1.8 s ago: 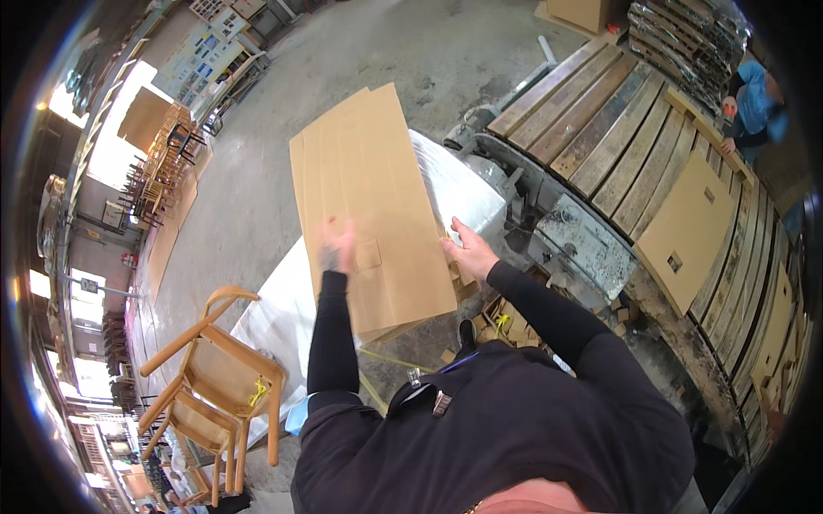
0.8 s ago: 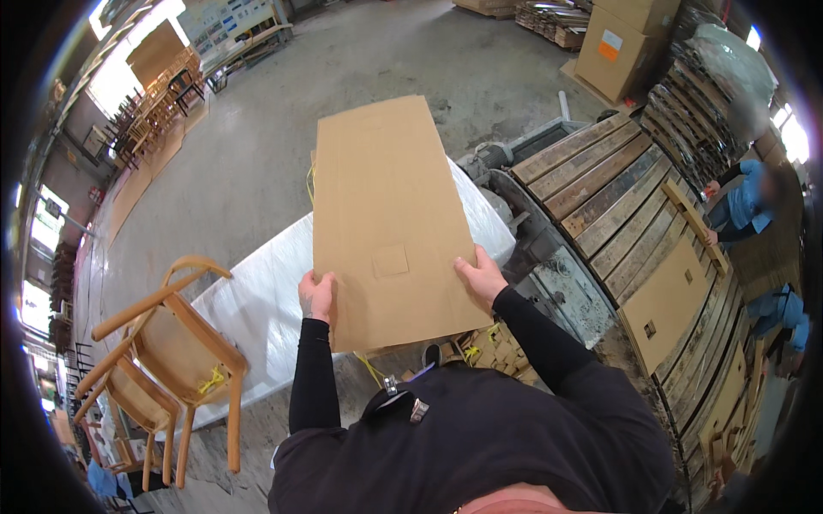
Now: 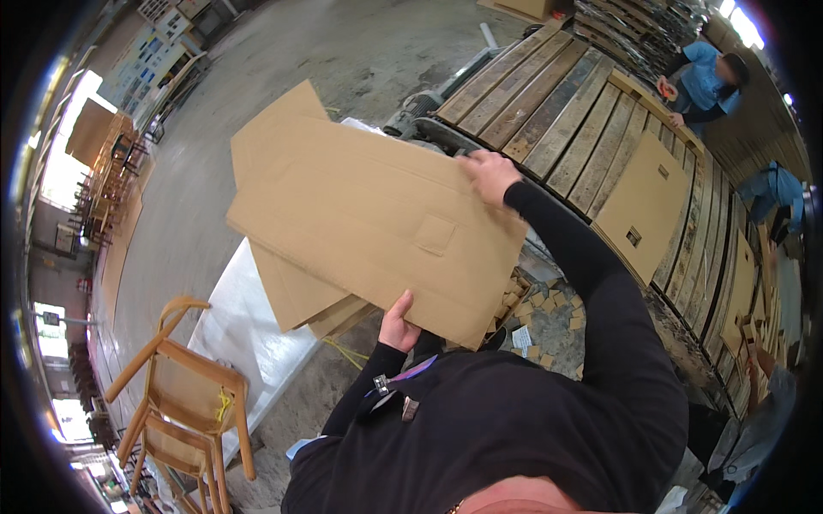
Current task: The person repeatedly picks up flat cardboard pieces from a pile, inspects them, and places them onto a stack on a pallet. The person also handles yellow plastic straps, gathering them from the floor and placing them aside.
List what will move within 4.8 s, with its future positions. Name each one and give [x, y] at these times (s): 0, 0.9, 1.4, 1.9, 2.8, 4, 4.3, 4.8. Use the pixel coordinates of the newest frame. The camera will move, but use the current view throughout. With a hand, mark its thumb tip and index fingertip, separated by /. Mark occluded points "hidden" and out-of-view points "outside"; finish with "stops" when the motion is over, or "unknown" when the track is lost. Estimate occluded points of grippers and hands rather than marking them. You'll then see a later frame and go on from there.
cardboard sheets with square cutouts: [373, 221] [384, 221] [411, 227] [481, 251] [501, 246] [529, 248] [530, 232] [588, 144]
left hand: [405, 291]/[418, 282] [426, 304]/[432, 289] [371, 290]/[391, 274] [439, 311]/[445, 302] [461, 329]/[462, 312] [471, 286]/[472, 267] [488, 185]/[485, 180] [426, 240]/[419, 232]
right hand: [473, 183]/[467, 163] [438, 274]/[457, 265] [501, 248]/[517, 250] [566, 278]/[585, 279] [416, 285]/[427, 254] [632, 252]/[640, 244] [625, 272]/[625, 285] [638, 188]/[647, 203]

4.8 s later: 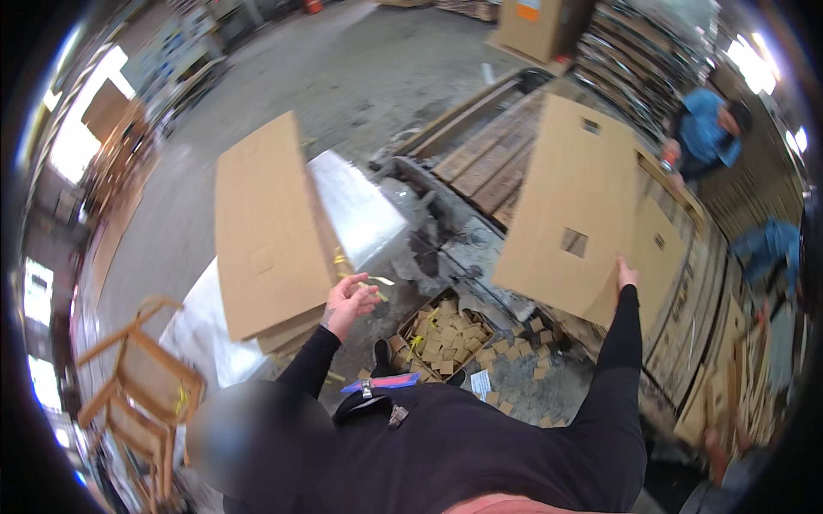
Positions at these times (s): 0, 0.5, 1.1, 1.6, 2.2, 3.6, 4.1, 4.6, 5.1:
cardboard sheets with square cutouts: [266, 225] [274, 226] [271, 232] [293, 237] [337, 271] [465, 270] [485, 284] [481, 297] [480, 297]
left hand: [367, 286]/[366, 276] [233, 290]/[228, 304] [233, 299]/[232, 303] [240, 297]/[250, 309] [265, 285]/[261, 294] [384, 237]/[360, 243] [406, 306]/[395, 300] [410, 332]/[410, 327] [414, 331]/[407, 325]
right hand: [617, 252]/[628, 268] [349, 258]/[360, 241] [321, 261]/[333, 250] [358, 285]/[369, 284] [366, 365]/[382, 365] [482, 320]/[473, 316] [508, 311]/[504, 310] [439, 343]/[447, 314] [428, 332]/[451, 320]

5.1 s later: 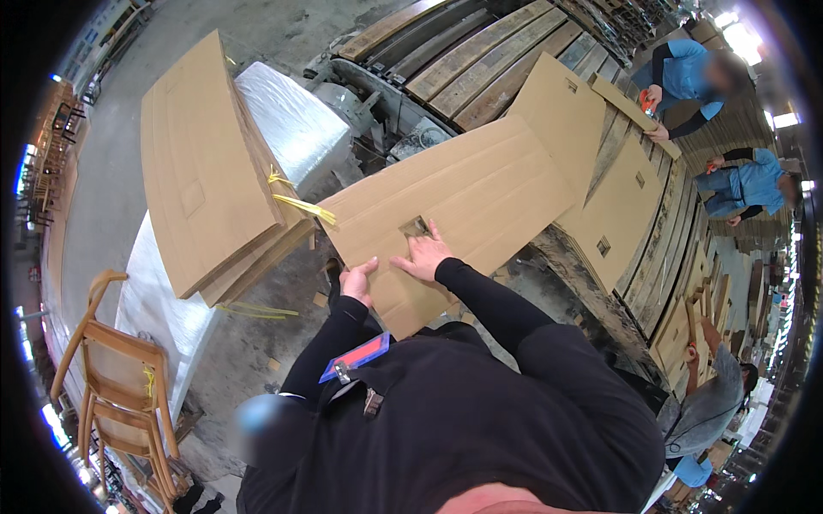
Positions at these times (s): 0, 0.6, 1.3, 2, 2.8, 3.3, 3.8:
cardboard sheets with square cutouts: [450, 216] [416, 198] [335, 261] [358, 246] [361, 236] stops
left hand: [377, 260]/[368, 252] [294, 246]/[285, 226] [214, 321]/[205, 301] [236, 310]/[232, 300] [246, 298]/[236, 284] [245, 294]/[236, 280] [246, 289]/[235, 273]
right hand: [394, 260]/[418, 243] [350, 254]/[361, 233] [421, 241]/[431, 227] [440, 221]/[447, 206] [456, 195]/[468, 192] [453, 205]/[463, 195] [432, 211]/[444, 209]

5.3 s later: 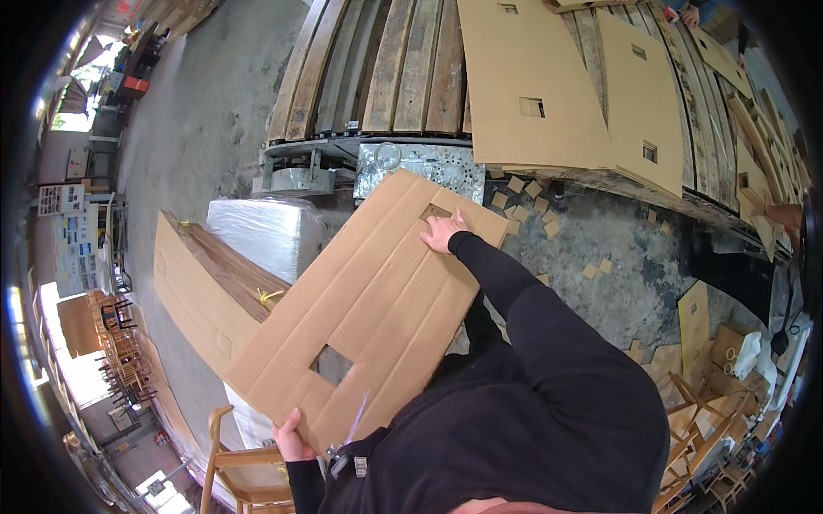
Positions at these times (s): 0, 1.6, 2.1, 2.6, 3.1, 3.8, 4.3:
cardboard sheets with square cutouts: [370, 311] [372, 304] [370, 302] [367, 299] [368, 298] [366, 297] [258, 269]
left hand: [296, 412]/[283, 400] [301, 402]/[291, 392] [296, 396]/[287, 386] [290, 390]/[282, 380] [292, 387]/[283, 378] [282, 387]/[276, 372] [159, 390]/[159, 375]
right hand: [420, 233]/[431, 219] [423, 228]/[429, 203] [416, 237]/[432, 218] [407, 227]/[425, 216] [437, 219]/[438, 214] [433, 223]/[430, 206] [442, 342]/[436, 326]

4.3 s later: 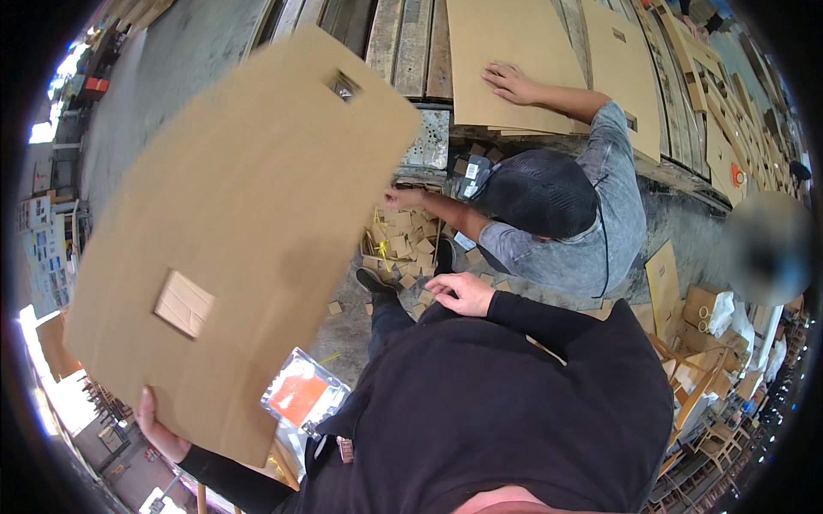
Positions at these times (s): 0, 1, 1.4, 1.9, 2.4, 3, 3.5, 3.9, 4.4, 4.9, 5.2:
cardboard sheets with square cutouts: [244, 238] [374, 3] [431, 19] stops
cardboard sheets with square cutouts: [175, 293] [175, 293] [175, 293] [175, 293] [179, 300] [176, 307] [178, 322] [235, 245] [366, 178] [395, 177] [402, 162]
left hand: [145, 393]/[143, 375] [328, 69]/[348, 77] [368, 238]/[377, 233] [212, 376]/[213, 384] [223, 356]/[231, 362] [211, 370]/[222, 372] [215, 404]/[221, 407] [234, 347]/[234, 353] [280, 271]/[271, 276] [343, 260]/[359, 250] [338, 254]/[353, 245]
right hand: [439, 301]/[431, 286] [470, 300]/[472, 288] [453, 284]/[453, 274] [252, 266]/[247, 252] [229, 290]/[234, 267] [213, 286]/[230, 263] [258, 335]/[261, 315] [331, 302]/[324, 283] [416, 256]/[412, 243] [424, 257]/[418, 253] [411, 255]/[425, 240]

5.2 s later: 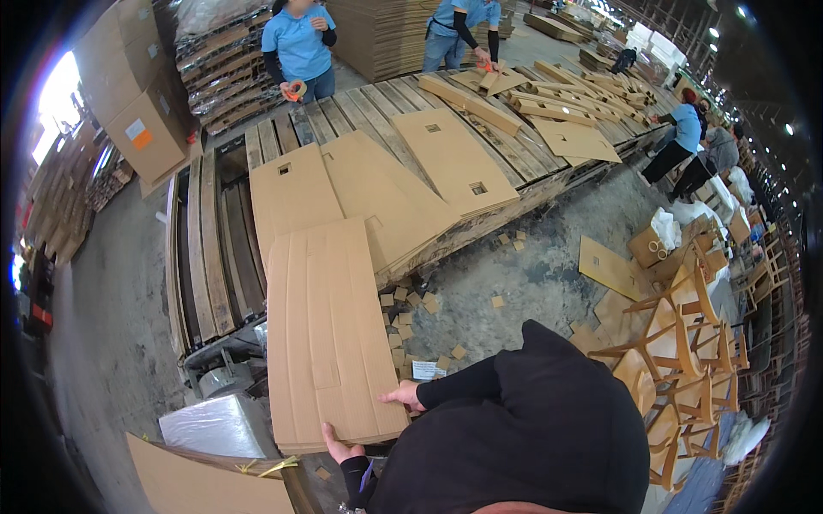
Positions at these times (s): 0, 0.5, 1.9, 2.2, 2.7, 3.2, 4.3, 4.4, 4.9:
cardboard sheets with square cutouts: [328, 334] [328, 347] [322, 324] [317, 339] [325, 365] [322, 390] [309, 390] stops
right hand: [375, 397]/[380, 382] [351, 389]/[335, 364] [328, 410]/[331, 392] [310, 413]/[321, 397] [308, 401]/[306, 390] [337, 320]/[336, 294] [326, 315]/[341, 311] [326, 314]/[341, 311] [334, 313]/[342, 302]

